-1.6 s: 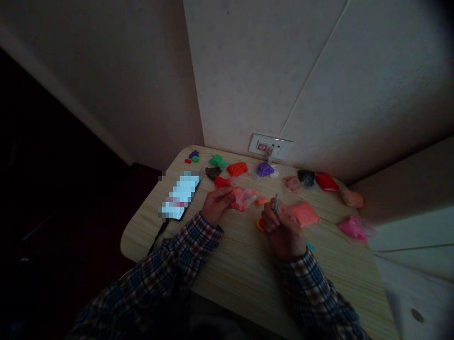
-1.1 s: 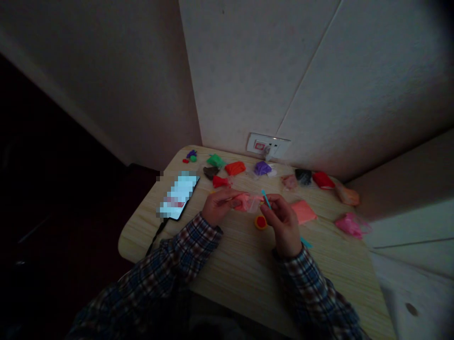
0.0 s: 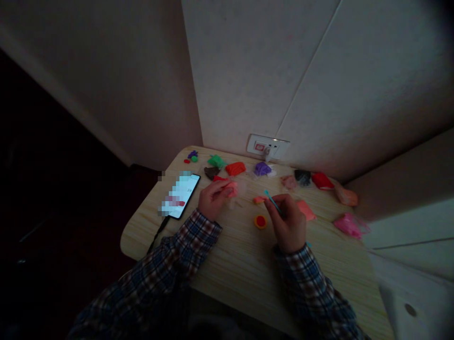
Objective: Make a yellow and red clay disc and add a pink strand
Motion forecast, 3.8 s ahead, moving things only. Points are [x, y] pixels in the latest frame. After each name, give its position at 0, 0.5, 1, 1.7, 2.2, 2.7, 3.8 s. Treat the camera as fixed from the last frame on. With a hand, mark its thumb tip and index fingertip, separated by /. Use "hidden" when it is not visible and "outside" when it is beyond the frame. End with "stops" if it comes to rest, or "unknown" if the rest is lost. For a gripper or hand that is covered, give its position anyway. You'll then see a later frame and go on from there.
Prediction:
pink clay in clear plastic bag: [232, 190] [242, 198] stops
teal sculpting tool: [272, 201] [272, 196] [257, 207] [251, 207] [255, 206] [265, 196] hidden
small pink clay strand: hidden hidden hidden hidden [239, 199] [239, 195] [247, 222]
left hand: [232, 188]/[235, 183] [242, 202]/[248, 190] [252, 210]/[251, 207] [250, 206]/[247, 202] [248, 202]/[242, 200] [244, 196]/[240, 196] [252, 227]/[251, 226]
right hand: [265, 200]/[269, 205] [268, 200]/[269, 204] [251, 208]/[252, 213] [250, 209]/[251, 215] [265, 203]/[262, 208] [271, 200]/[264, 208] [270, 216]/[261, 203]

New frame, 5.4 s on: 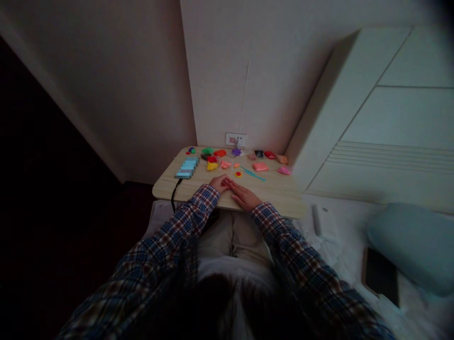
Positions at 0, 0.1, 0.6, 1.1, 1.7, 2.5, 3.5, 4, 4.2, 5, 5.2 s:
small pink clay strand: hidden hidden [232, 173] [234, 172] [232, 172] [233, 168] [234, 143] [234, 148] stops
right hand: [229, 197]/[225, 187] [230, 195]/[225, 184] [231, 177]/[228, 172] [233, 172]/[232, 170] [232, 172]/[231, 171] [234, 168]/[232, 167] [257, 143]/[252, 143] [239, 147]/[236, 148] [237, 150]/[237, 146] [238, 152]/[238, 152] [237, 153]/[236, 151]

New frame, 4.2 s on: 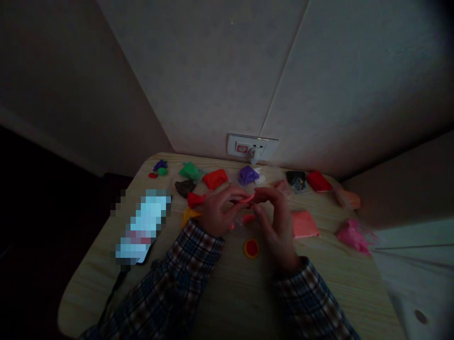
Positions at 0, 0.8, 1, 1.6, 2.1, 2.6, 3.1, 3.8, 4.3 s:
small pink clay strand: [249, 199] [251, 203] stops
left hand: [250, 203]/[251, 197] [249, 202]/[248, 204] [249, 201]/[248, 203] [252, 206]/[248, 205] [253, 206]/[249, 207] [255, 209]/[252, 204] [248, 205]/[248, 207] stops
right hand: [256, 206]/[256, 193] [256, 204]/[257, 206] [253, 207]/[252, 202] [254, 206]/[253, 201] [255, 206]/[255, 210] [256, 206]/[255, 207] [251, 209]/[250, 205] [256, 205]/[255, 208] [255, 205]/[255, 209]

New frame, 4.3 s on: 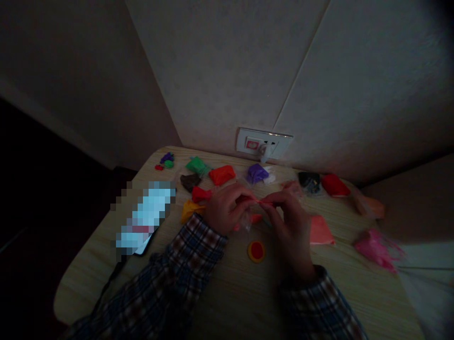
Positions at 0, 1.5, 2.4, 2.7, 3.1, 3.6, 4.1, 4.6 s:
right hand: [263, 203]/[263, 207] [262, 205]/[261, 200] [259, 206]/[260, 202] [258, 204]/[259, 204] [261, 204]/[261, 204] [263, 204]/[261, 206] [263, 203]/[259, 198] [267, 204]/[263, 209]

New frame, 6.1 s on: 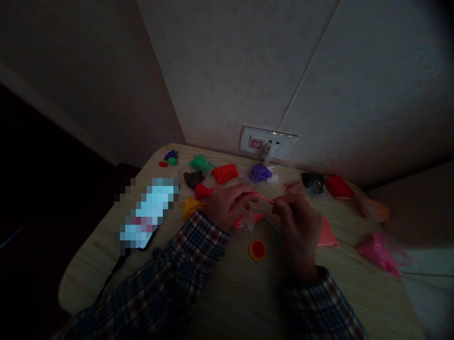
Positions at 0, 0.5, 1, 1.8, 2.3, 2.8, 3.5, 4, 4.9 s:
small pink clay strand: [264, 197] [260, 194] [257, 194] [265, 198] [261, 203] [258, 203] [258, 207] [254, 198] [263, 202]
left hand: [255, 195]/[258, 198] [254, 193]/[256, 194] [257, 196]/[255, 197] [258, 200]/[262, 196] [257, 198]/[262, 198] [261, 202]/[262, 193] [261, 206]/[261, 180] [259, 199]/[257, 181] [262, 199]/[265, 198]
right hand: [276, 201]/[273, 207] [277, 200]/[271, 194] [276, 201]/[277, 206] [264, 204]/[268, 191] [258, 207]/[263, 193] [258, 209]/[264, 195] [255, 208]/[254, 198] [257, 206]/[254, 196] [264, 204]/[264, 206]

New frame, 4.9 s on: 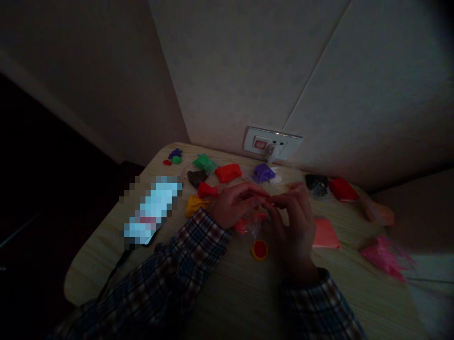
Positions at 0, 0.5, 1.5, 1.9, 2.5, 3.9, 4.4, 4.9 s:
small pink clay strand: [267, 202] [261, 198] [256, 191] [251, 188] [250, 195] [251, 194] [257, 197] [262, 201]
left hand: [265, 199]/[268, 198] [264, 201]/[268, 196] [258, 190]/[260, 189] [259, 190]/[254, 186] [257, 188]/[252, 195] [259, 196]/[249, 194] [264, 199]/[256, 199] [264, 206]/[267, 202]
right hand: [267, 204]/[267, 206] [265, 205]/[268, 202] [286, 201]/[276, 201] [285, 202]/[274, 202] [284, 202]/[273, 202] [281, 203]/[271, 202] [279, 202]/[270, 200] [265, 204]/[265, 204]

